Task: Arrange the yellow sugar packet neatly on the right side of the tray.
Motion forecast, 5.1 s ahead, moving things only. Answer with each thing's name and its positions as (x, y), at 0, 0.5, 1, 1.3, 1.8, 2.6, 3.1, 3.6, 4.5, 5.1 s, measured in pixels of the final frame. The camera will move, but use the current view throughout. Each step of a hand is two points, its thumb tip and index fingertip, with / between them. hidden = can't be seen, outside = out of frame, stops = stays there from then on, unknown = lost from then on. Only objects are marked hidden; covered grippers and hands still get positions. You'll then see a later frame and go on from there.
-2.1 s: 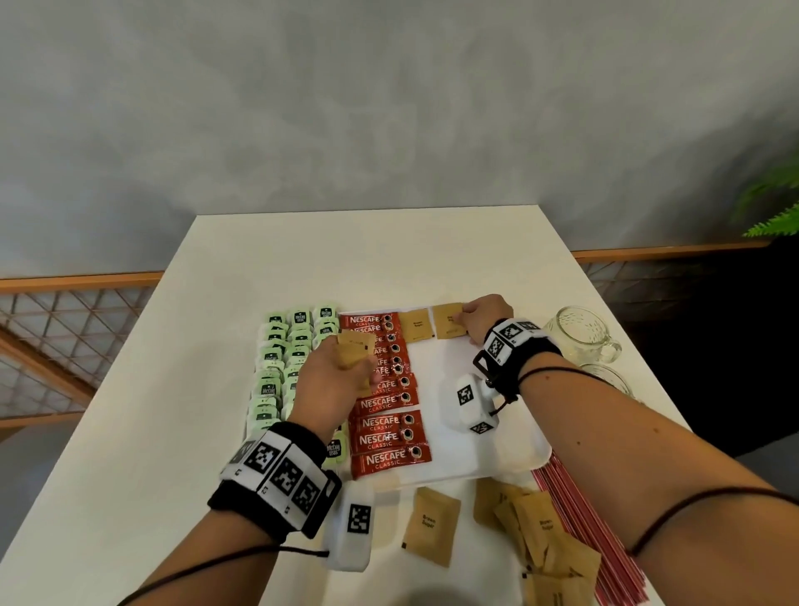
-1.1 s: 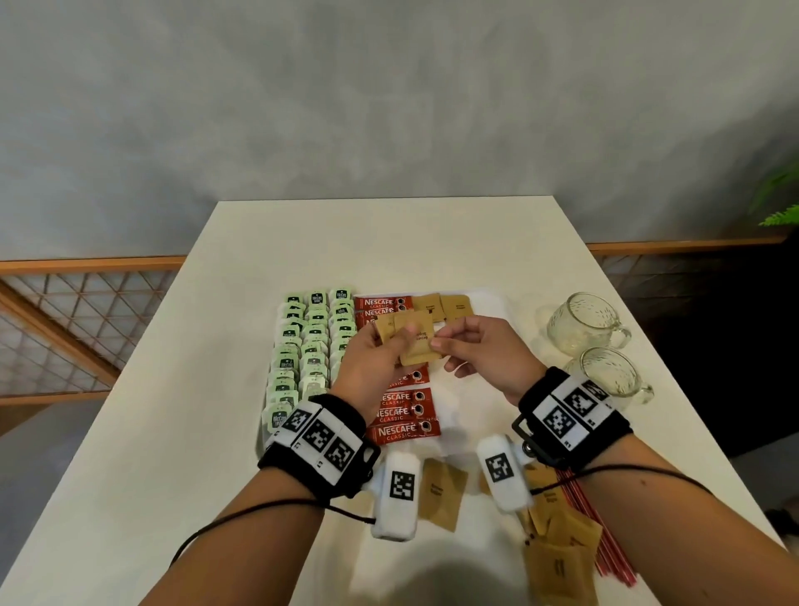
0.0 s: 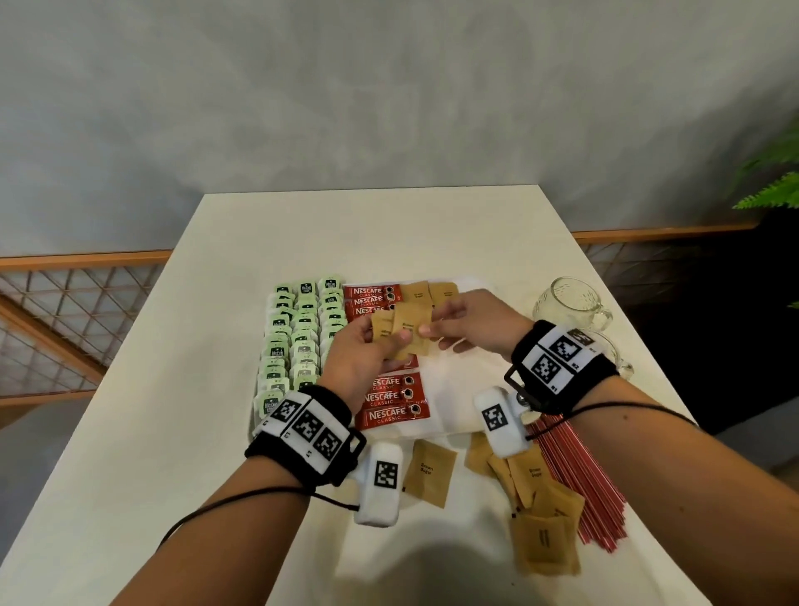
yellow-brown sugar packet: (412, 325) (436, 312) (424, 316) stops
yellow-brown sugar packet: (383, 327) (365, 330) (362, 336) (373, 334) (401, 326) (459, 314) (451, 316) stops
yellow-brown sugar packet: (531, 472) (531, 472) (531, 472) (531, 472) (531, 472) (531, 472) (531, 472) (531, 472) (497, 476) (456, 429)
left hand: (408, 338)/(401, 322) (380, 330)/(374, 317) (363, 334)/(369, 323) (370, 345)/(375, 324) (394, 331)/(387, 305) (391, 324)/(392, 312) (395, 333)/(396, 320) (435, 473)/(447, 444) (419, 465)/(418, 467) (471, 435)/(463, 432)
right hand: (420, 331)/(429, 322) (447, 313)/(448, 313) (433, 315)/(437, 322) (434, 311)/(440, 321) (415, 327)/(423, 324) (472, 308)/(469, 315) (458, 306)/(464, 321) (489, 448)/(481, 415) (503, 503)/(494, 452) (458, 473)/(458, 419)

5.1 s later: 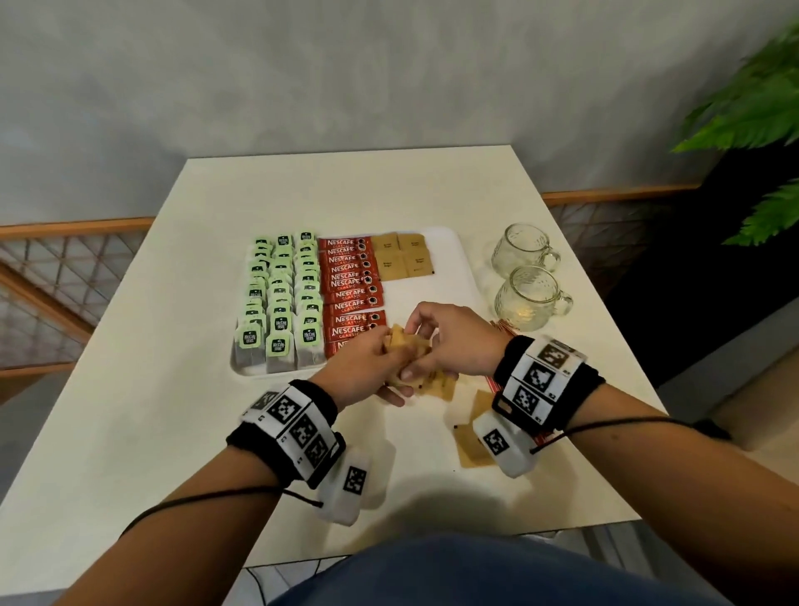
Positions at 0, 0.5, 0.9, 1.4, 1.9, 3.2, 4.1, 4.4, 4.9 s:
yellow-brown sugar packet: (439, 386) (429, 386) (429, 384) (404, 282) (395, 284) stops
yellow-brown sugar packet: (407, 345) (387, 347) (374, 326) (346, 291) (347, 299) (436, 278) (424, 281) stops
yellow-brown sugar packet: hidden hidden hidden hidden hidden (350, 290) (364, 292) (373, 288) (379, 290)
left hand: (416, 346)/(413, 348) (391, 341)/(386, 340) (379, 317)/(376, 315) (347, 276)/(348, 277) (344, 283)/(347, 284) (362, 291)/(357, 278) (365, 298)/(364, 284) (374, 290)/(370, 281) (364, 295)/(363, 288)
right hand: (405, 377)/(408, 336) (430, 396)/(444, 368) (436, 393)/(432, 371) (408, 283)/(413, 283) (401, 282)/(411, 282) (442, 275)/(440, 281) (419, 265)/(425, 272) (381, 291)/(389, 292) (391, 294)/(395, 292)

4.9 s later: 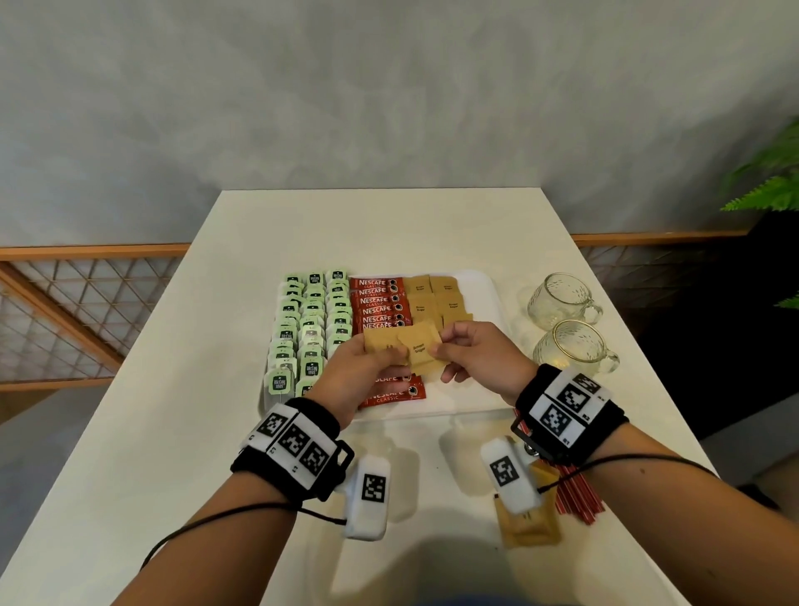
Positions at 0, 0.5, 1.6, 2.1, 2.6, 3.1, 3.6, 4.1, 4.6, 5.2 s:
yellow-brown sugar packet: (421, 345) (438, 354) stops
yellow-brown sugar packet: (381, 341) (369, 332) (418, 331) (482, 339) (466, 352) stops
yellow-brown sugar packet: (546, 476) (546, 476) (546, 476) (546, 476) (546, 476) (546, 476) (533, 493) (498, 438) (456, 388) (443, 385)
yellow-brown sugar packet: (528, 524) (528, 524) (528, 524) (528, 524) (528, 524) (535, 525) (481, 498) (437, 447) (388, 384) (395, 377)
left hand: (404, 349)/(402, 340) (372, 332)/(375, 324) (407, 338)/(404, 332) (394, 345)/(396, 338) (397, 352)/(402, 347) (529, 509)/(511, 475) (479, 501)/(469, 464) (436, 458)/(424, 447) (387, 394)/(378, 382) (391, 384)/(393, 369)
right hand: (431, 349)/(436, 347) (446, 360)/(452, 362) (434, 341)/(438, 346) (495, 335)/(493, 348) (475, 353)/(490, 365) (531, 472)/(528, 447) (535, 512)/(522, 451) (500, 455)/(505, 446) (459, 395)/(462, 370) (440, 377)/(450, 360)

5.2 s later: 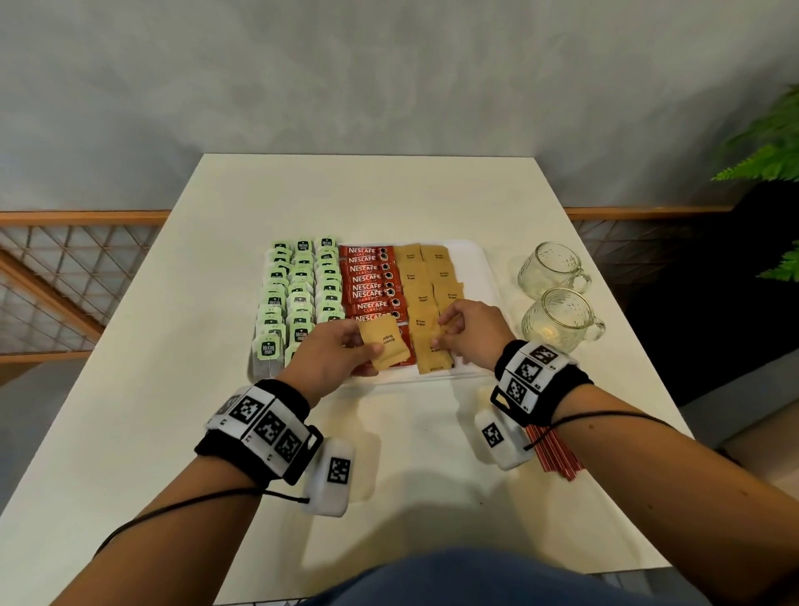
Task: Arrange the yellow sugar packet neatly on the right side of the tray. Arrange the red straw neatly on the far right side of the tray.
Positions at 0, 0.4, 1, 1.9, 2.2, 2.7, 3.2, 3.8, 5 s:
yellow-brown sugar packet: (385, 341) (405, 338) (464, 296) (467, 353) stops
bunch of red straws: (554, 451) (554, 451) (554, 451) (554, 451) (554, 451) (588, 437) (599, 452) (566, 464) (451, 411)
left hand: (380, 348)/(382, 334) (409, 349)/(400, 334) (408, 312)/(405, 305) (412, 339)/(414, 334) (472, 403)/(479, 382) (509, 435)/(514, 394) (530, 424)/(562, 368) (501, 420)/(490, 417) (418, 386)/(419, 377)
right hand: (429, 342)/(440, 326) (411, 344)/(420, 338) (464, 287)/(474, 296) (472, 333)/(483, 326) (517, 382)/(560, 380) (532, 434)/(574, 383) (543, 440)/(568, 404) (523, 461)/(527, 424) (431, 395)/(444, 377)

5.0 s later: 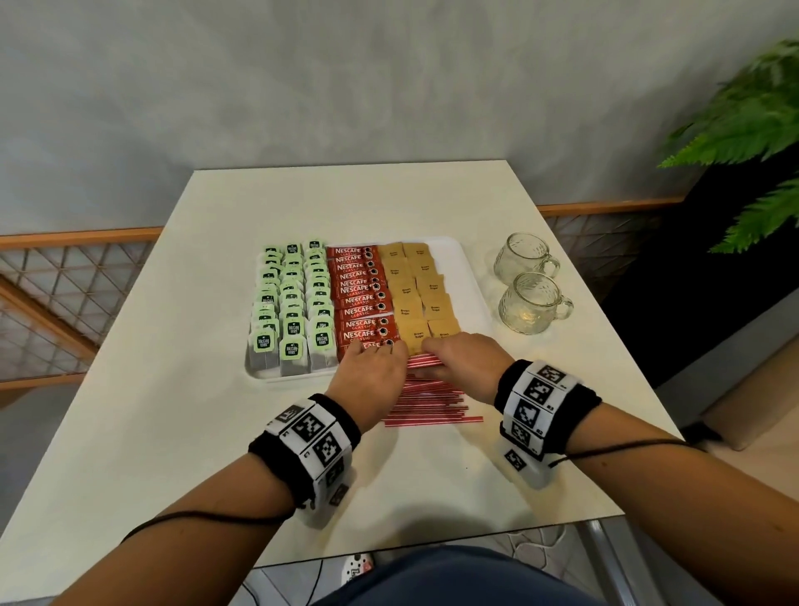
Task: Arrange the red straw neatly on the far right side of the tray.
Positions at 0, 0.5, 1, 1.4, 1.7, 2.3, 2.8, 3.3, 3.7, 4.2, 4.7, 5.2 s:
bunch of red straws: (423, 362) (409, 320) (386, 313) (406, 324) (424, 345) (427, 355) (425, 357) (443, 348) (395, 325) (404, 317) (440, 257) (451, 230)
left hand: (402, 363)/(403, 356) (413, 350)/(414, 360) (411, 321)/(419, 326) (423, 348)/(423, 362) (433, 378)/(424, 395) (429, 365)/(418, 345) (411, 318)/(429, 340) (448, 381)/(439, 389) (422, 330)/(423, 340) (429, 329)/(428, 339) (454, 288)/(448, 286) (456, 240)/(450, 261)
right hand: (414, 371)/(426, 356) (434, 347)/(431, 275) (398, 374)/(419, 272) (397, 392)/(424, 279) (451, 304)/(428, 287) (436, 322)/(465, 359) (446, 318)/(481, 343) (463, 287)/(428, 289) (407, 380)/(450, 257) (396, 382)/(429, 266) (421, 266)/(438, 284) (448, 231)/(460, 232)

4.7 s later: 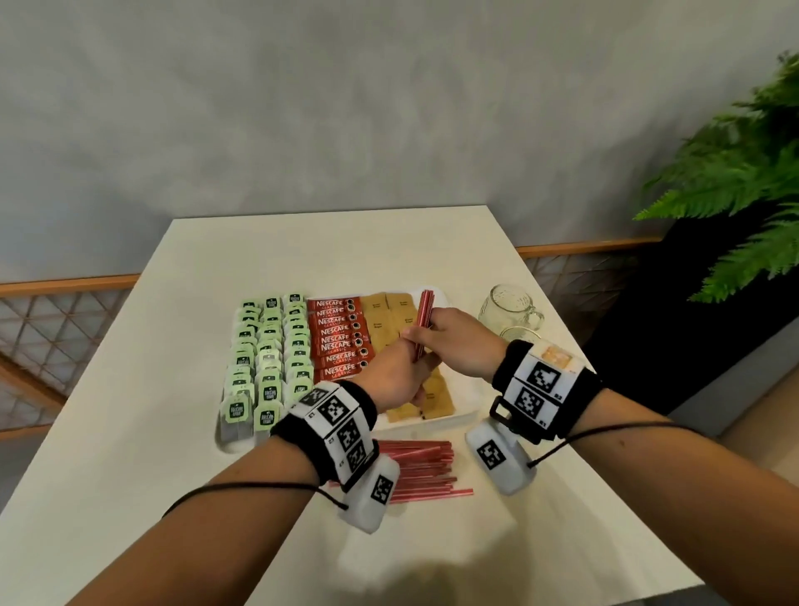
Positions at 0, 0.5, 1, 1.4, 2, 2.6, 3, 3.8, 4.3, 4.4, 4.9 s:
bunch of red straws: (422, 325) (433, 291) (432, 310) (434, 317) (434, 316) (435, 315) (435, 315) (433, 312) (434, 323) stops
bunch of red straws: (418, 471) (418, 471) (418, 471) (418, 471) (418, 471) (418, 471) (418, 471) (418, 471) (402, 467) (401, 469) (411, 473)
left hand: (438, 351)/(432, 346) (439, 294)/(434, 315) (430, 321)/(431, 327) (425, 318)/(427, 309) (446, 349)/(432, 303) (449, 338)/(430, 299) (447, 344)/(426, 298) (432, 350)/(421, 298) (401, 501)/(404, 431) (399, 507)/(399, 436) (389, 477)/(382, 465)
right hand: (403, 329)/(421, 348) (431, 285)/(442, 288) (431, 304)/(437, 309) (434, 298)/(437, 309) (453, 342)/(450, 311) (445, 351)/(451, 316) (453, 347)/(458, 320) (430, 321)/(436, 305) (404, 511)/(401, 442) (402, 507)/(396, 443) (409, 492)/(405, 474)

